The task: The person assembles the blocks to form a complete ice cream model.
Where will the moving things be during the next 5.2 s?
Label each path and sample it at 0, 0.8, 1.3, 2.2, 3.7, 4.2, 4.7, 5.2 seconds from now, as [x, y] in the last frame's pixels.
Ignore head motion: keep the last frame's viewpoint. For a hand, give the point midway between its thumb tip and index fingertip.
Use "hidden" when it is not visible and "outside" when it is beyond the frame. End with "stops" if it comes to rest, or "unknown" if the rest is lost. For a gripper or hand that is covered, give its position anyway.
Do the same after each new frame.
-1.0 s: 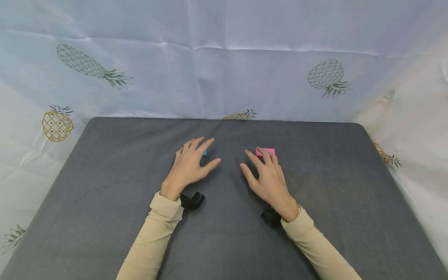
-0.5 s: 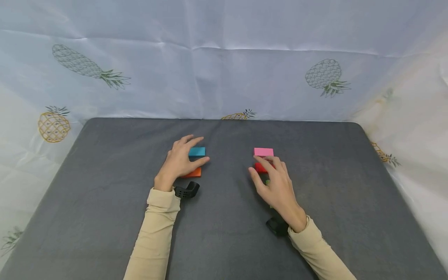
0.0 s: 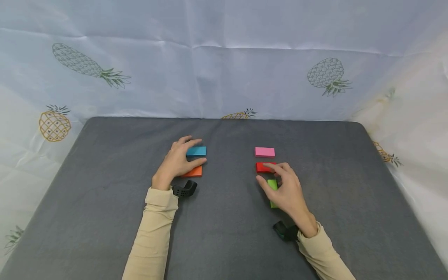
blue block: [197, 151] [196, 151] [197, 150] [202, 151] [231, 166] stops
lime green block: [274, 194] [273, 194] [274, 193] [265, 194] [233, 196] stops
left hand: [201, 151] [202, 152] [199, 151] [204, 151] [235, 169] [236, 171] [234, 167] [233, 169]
right hand: [262, 174] [272, 186] [272, 190] [263, 190] [230, 192] [229, 194] stops

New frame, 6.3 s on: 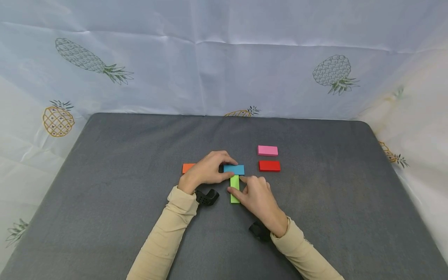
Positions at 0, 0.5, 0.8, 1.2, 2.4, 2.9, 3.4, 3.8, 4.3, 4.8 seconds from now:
orange block: [189, 167] [189, 167] [189, 167] [189, 167] [194, 168] [194, 168] [203, 164] [204, 164] [210, 164] [214, 161]
left hand: [236, 171] [236, 171] [236, 171] [236, 170] [199, 170] [197, 170] [207, 167] [204, 167] [209, 167] [215, 163]
right hand: [232, 190] [237, 172] stops

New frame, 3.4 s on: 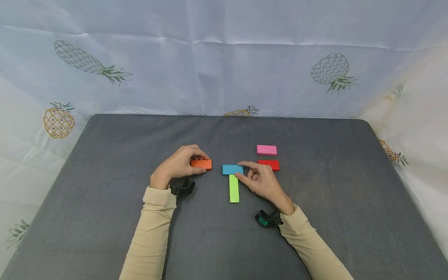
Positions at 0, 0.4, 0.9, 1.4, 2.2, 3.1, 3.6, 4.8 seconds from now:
orange block: [202, 164] [203, 164] [208, 164] [213, 160] [217, 160] [223, 160] [228, 159] [232, 160]
left hand: [206, 167] [203, 167] [208, 167] [213, 163] [211, 159] [215, 161] [220, 160] [225, 160]

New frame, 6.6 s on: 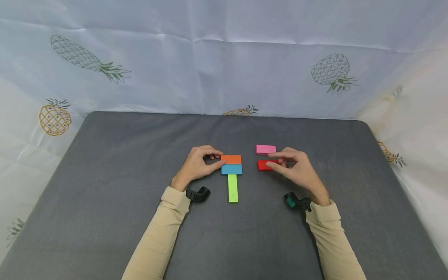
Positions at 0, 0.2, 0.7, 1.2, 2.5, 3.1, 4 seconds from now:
red block: [267, 166] [267, 166] [268, 165] [268, 165] [267, 158] [260, 147] [248, 149]
right hand: [270, 164] [274, 163] [273, 166] [271, 167] [270, 161] [261, 149] [248, 150]

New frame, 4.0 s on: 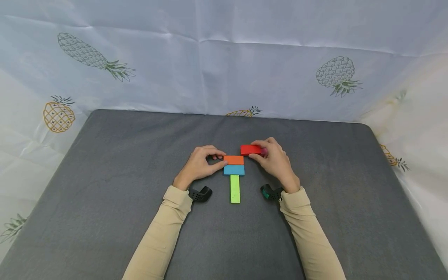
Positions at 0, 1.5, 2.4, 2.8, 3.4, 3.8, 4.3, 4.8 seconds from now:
red block: [251, 149] [243, 152] [243, 151] [239, 151] [237, 152] stops
right hand: [251, 151] [244, 153] [247, 152] [242, 152] [240, 151] stops

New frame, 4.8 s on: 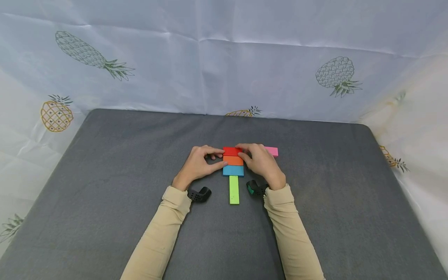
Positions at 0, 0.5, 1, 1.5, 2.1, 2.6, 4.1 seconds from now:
right hand: [236, 151] [236, 151] [236, 152] [239, 148] [255, 145] [265, 146] [270, 152]

